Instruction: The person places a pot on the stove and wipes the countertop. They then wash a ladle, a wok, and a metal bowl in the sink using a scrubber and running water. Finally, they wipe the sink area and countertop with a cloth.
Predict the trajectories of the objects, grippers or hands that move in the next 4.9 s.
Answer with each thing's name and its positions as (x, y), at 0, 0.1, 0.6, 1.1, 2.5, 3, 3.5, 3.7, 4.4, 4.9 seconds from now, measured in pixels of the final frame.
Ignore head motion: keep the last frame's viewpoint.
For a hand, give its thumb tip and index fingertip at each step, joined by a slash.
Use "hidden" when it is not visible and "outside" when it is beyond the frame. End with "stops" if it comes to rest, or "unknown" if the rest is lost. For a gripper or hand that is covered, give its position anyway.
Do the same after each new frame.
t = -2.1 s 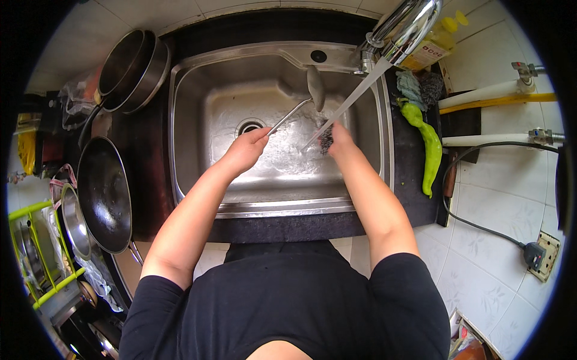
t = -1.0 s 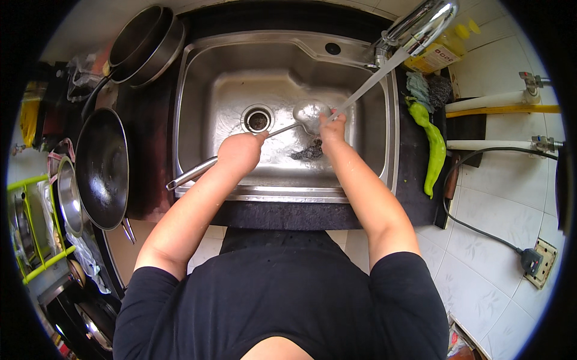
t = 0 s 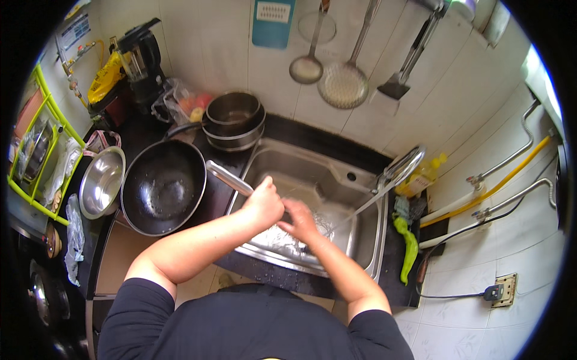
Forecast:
long-handled steel ladle: (281, 212) (265, 201) (336, 155) (340, 128) (326, 110) stops
steel wool scrubber: (317, 247) (317, 247) (317, 247) (317, 247) (309, 249) (346, 236) (355, 246) (341, 235) (330, 235) (324, 234)
black wok: (164, 187) (164, 187) (164, 187) (164, 187) (178, 211) (295, 221) (306, 228) (305, 223) stops
left hand: (270, 210)/(266, 208) (276, 211)/(272, 207) (260, 234)/(266, 214) (231, 228)/(233, 207) (155, 270)/(165, 270) (262, 247)/(267, 253) (270, 234)/(264, 238) (272, 231)/(261, 234) (274, 244)/(268, 238) (276, 243)/(269, 241)
right hand: (281, 223)/(286, 203) (276, 216)/(278, 209) (354, 96)/(345, 107) (356, 72)/(348, 83) (318, 254)/(319, 246) (348, 233)/(348, 233) (356, 242)/(361, 236) (340, 237)/(346, 227) (277, 236)/(278, 225) (323, 243)/(324, 237)

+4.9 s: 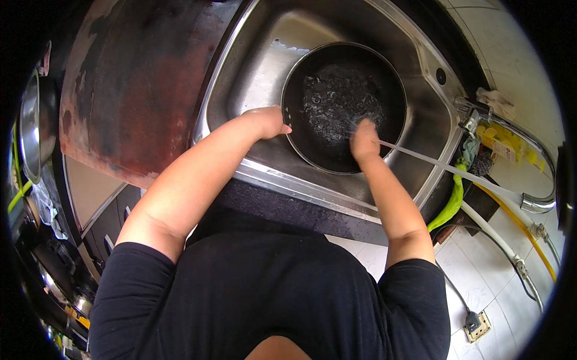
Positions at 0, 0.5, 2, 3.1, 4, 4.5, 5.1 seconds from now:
steel wool scrubber: (360, 125) (360, 65) hidden (336, 130) (388, 100) (305, 115) (341, 135)
right hand: (354, 135)/(358, 126) (351, 62)/(361, 70) (364, 146)/(365, 146) (340, 126)/(343, 125) (386, 91)/(386, 96) (306, 115)/(313, 112) (329, 141)/(333, 137)

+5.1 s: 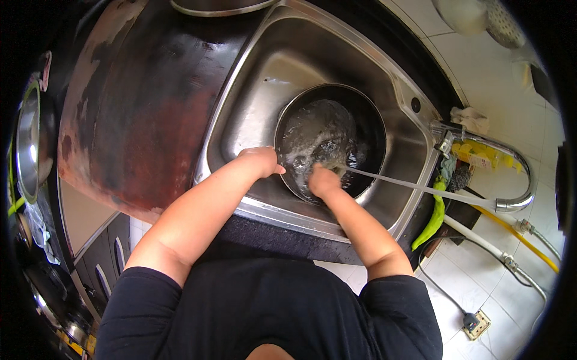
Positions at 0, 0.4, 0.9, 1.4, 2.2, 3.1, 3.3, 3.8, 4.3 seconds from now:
steel wool scrubber: (326, 168) (354, 89) (311, 89) (277, 114) hidden hidden hidden (356, 88) (285, 106)
left hand: (283, 171)/(268, 155) (285, 173)/(267, 157) (283, 172)/(266, 160) (279, 170)/(266, 152) (274, 130)/(261, 130) (272, 127)/(255, 134) (274, 132)/(259, 133) (274, 145)/(261, 134) (272, 120)/(254, 124)
right hand: (315, 174)/(318, 170) (364, 90)/(355, 102) (306, 83)/(309, 102) (271, 110)/(291, 114) (283, 137)/(295, 134) (310, 112)/(325, 109) (333, 142)/(343, 145) (358, 92)/(346, 94) (281, 108)/(292, 110)

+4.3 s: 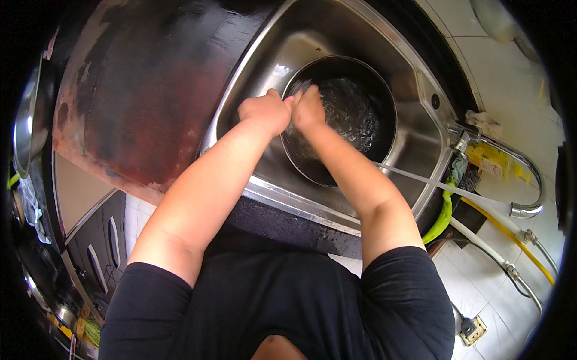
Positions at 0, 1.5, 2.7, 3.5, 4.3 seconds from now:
left hand: (289, 99)/(268, 102) (289, 110)/(272, 113) (293, 102)/(273, 112) (281, 131)/(271, 115) (277, 127)/(266, 113)
right hand: (297, 89)/(308, 93) (324, 136)/(323, 117) (289, 108)/(295, 100) (302, 88)/(315, 69) (367, 82)/(368, 67)

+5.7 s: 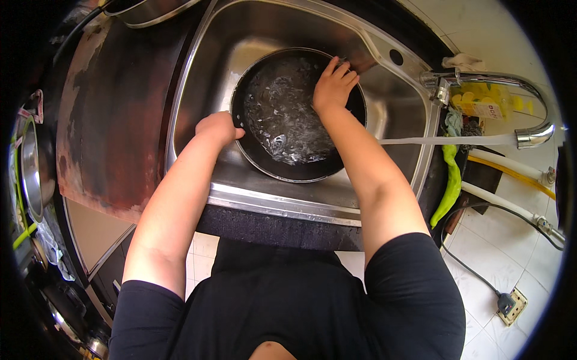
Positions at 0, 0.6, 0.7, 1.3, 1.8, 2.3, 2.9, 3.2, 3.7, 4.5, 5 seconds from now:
left hand: (240, 135)/(228, 128) (244, 134)/(233, 127) (245, 135)/(233, 128) (248, 131)/(234, 125) (246, 128)/(232, 123) (252, 125)/(239, 125) (253, 136)/(238, 129) (255, 135)/(238, 131) (256, 136)/(241, 133) (251, 146)/(234, 133) (249, 140)/(235, 132)
right hand: (330, 80)/(338, 60) (311, 125)/(308, 113) (316, 93)/(319, 77) (313, 99)/(315, 83) (336, 85)/(324, 70) (254, 137)/(261, 120) (279, 125)/(282, 109) (310, 112)/(317, 93) (296, 115)/(300, 97) (263, 111)/(240, 97) (254, 100)/(232, 91)

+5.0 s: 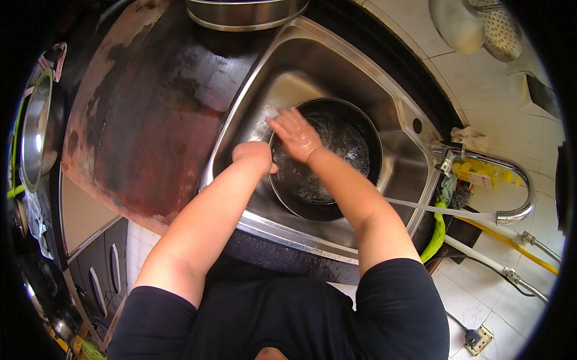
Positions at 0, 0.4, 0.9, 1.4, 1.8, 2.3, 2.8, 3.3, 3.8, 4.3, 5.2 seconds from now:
left hand: (272, 171)/(259, 159) (275, 168)/(260, 158) (267, 162)/(248, 151) (268, 163)/(249, 152) (274, 167)/(257, 158) (282, 172)/(260, 169) (283, 190)/(270, 172) (285, 190)/(266, 171) (285, 189)/(275, 170) (284, 188)/(273, 168) (289, 169)/(268, 166)
right hand: (285, 134)/(268, 121) (356, 133)/(365, 111) (356, 181)/(371, 160) (295, 144)/(301, 125) (315, 190)/(312, 169) (337, 170)/(347, 151) (345, 115)/(358, 132) (288, 152)/(302, 131) (331, 145)/(350, 133) (340, 125)/(332, 105) (329, 156)/(338, 139)

